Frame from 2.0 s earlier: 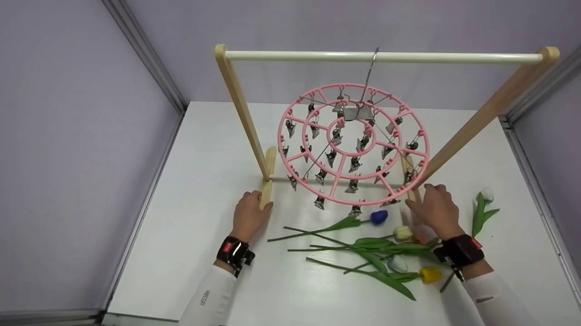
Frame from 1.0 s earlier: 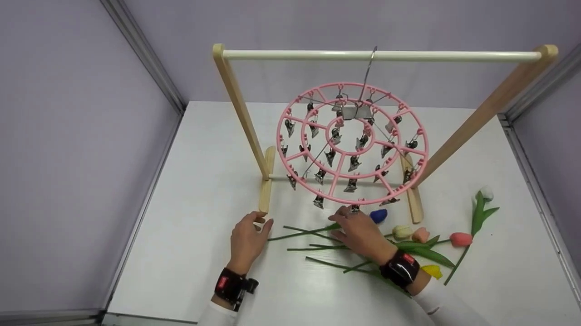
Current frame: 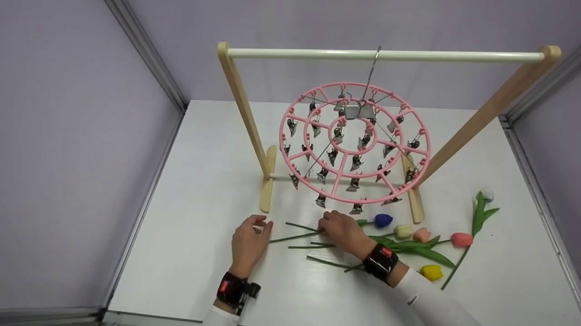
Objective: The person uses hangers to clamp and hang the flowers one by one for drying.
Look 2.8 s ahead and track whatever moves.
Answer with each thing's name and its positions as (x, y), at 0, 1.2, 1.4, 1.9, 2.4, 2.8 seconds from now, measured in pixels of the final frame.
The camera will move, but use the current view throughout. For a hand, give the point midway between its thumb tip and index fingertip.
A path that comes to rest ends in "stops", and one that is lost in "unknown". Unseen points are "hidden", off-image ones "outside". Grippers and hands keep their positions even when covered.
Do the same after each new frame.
left hand: (271, 219) (306, 215) (312, 213) stops
right hand: (323, 229) (327, 220) (325, 220) (324, 220) (343, 231) (365, 216)

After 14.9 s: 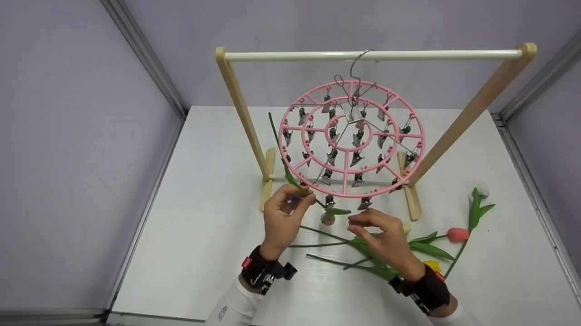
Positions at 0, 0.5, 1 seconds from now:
right hand: (349, 224) (348, 234) (349, 237)

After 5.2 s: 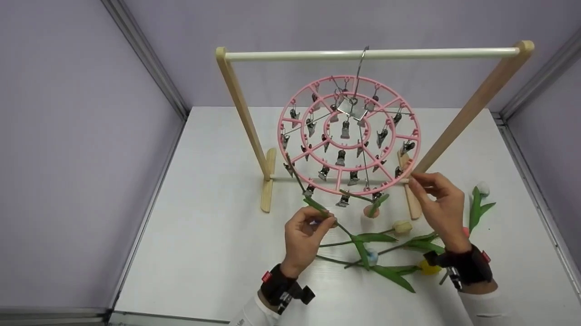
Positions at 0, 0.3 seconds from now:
right hand: (410, 179) (414, 156)

